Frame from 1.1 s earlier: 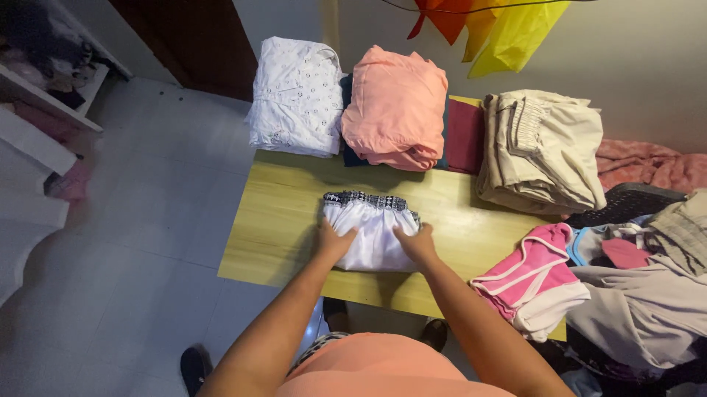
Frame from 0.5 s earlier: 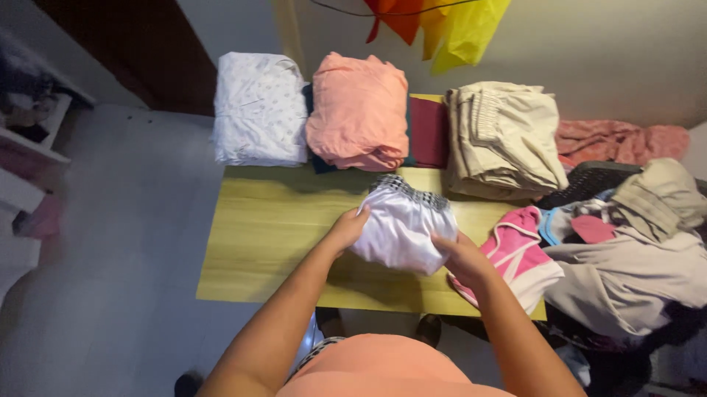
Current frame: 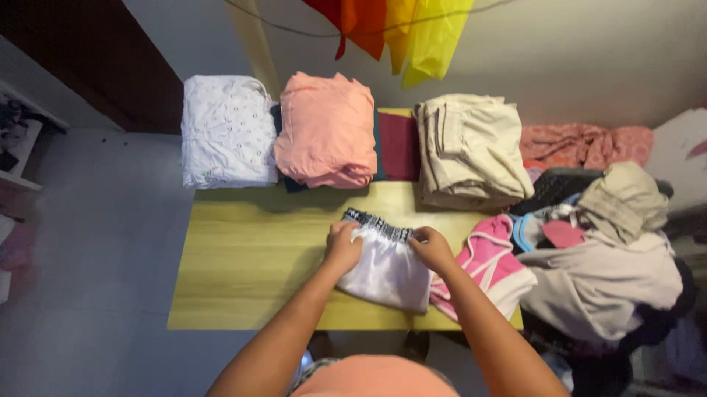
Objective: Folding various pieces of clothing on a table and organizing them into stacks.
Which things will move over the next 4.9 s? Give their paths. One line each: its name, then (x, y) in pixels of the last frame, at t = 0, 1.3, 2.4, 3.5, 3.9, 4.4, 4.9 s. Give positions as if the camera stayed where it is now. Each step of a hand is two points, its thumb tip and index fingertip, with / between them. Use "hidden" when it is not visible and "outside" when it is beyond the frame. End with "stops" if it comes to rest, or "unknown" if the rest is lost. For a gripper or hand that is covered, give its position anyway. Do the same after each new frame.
white shorts with patterned waistband: (387, 262) (384, 267) (358, 287) (232, 258) stops
folded maroon garment: (399, 147) (401, 209) (365, 251) (239, 222) stops
pink shorts with white trim: (490, 270) (490, 270) (490, 270) (490, 270) (471, 260) (436, 284) (415, 231)
left hand: (357, 237)/(354, 224) (364, 211)/(358, 206) (345, 248)/(334, 238) (292, 232)/(290, 223) (390, 266)/(391, 249) (416, 279)/(408, 238) (344, 215)/(344, 205)
right hand: (411, 239)/(416, 231) (427, 200)/(419, 193) (383, 253)/(386, 252) (378, 256)/(385, 242) (454, 279)/(479, 270) (422, 265)/(415, 252) (504, 209)/(495, 195)

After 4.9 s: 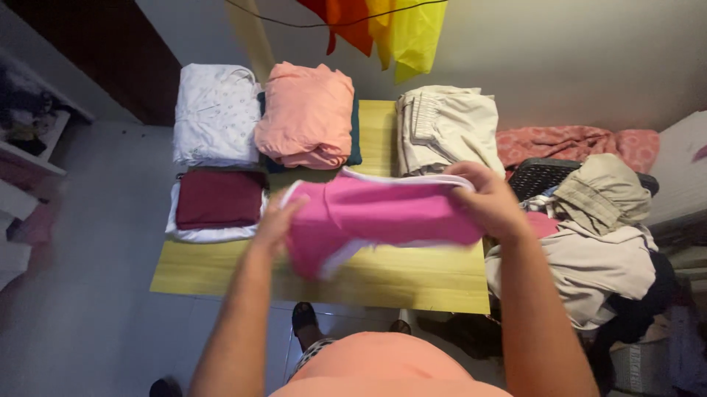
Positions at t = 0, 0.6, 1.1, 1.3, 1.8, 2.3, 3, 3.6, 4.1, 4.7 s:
pink shorts with white trim: (376, 217) (364, 216) (380, 240) (378, 248) (371, 241) (375, 176) (361, 230) (369, 211) (362, 239) (300, 214)
left hand: (307, 200)/(310, 192) (292, 265)/(302, 258) (366, 219)/(370, 209) (378, 225)/(390, 213) (369, 235)/(369, 222) (315, 188)/(299, 155) (352, 189)/(355, 154) (344, 194)/(353, 168) (330, 230)/(320, 207) (272, 207)/(266, 214)
right hand: (451, 195)/(443, 181) (472, 214)/(462, 210) (412, 221)/(411, 203) (408, 233)/(409, 225) (421, 212)/(417, 197) (455, 197)/(458, 185) (341, 223)/(368, 163) (412, 200)/(398, 166) (402, 234)/(406, 214) (321, 215)/(323, 214)

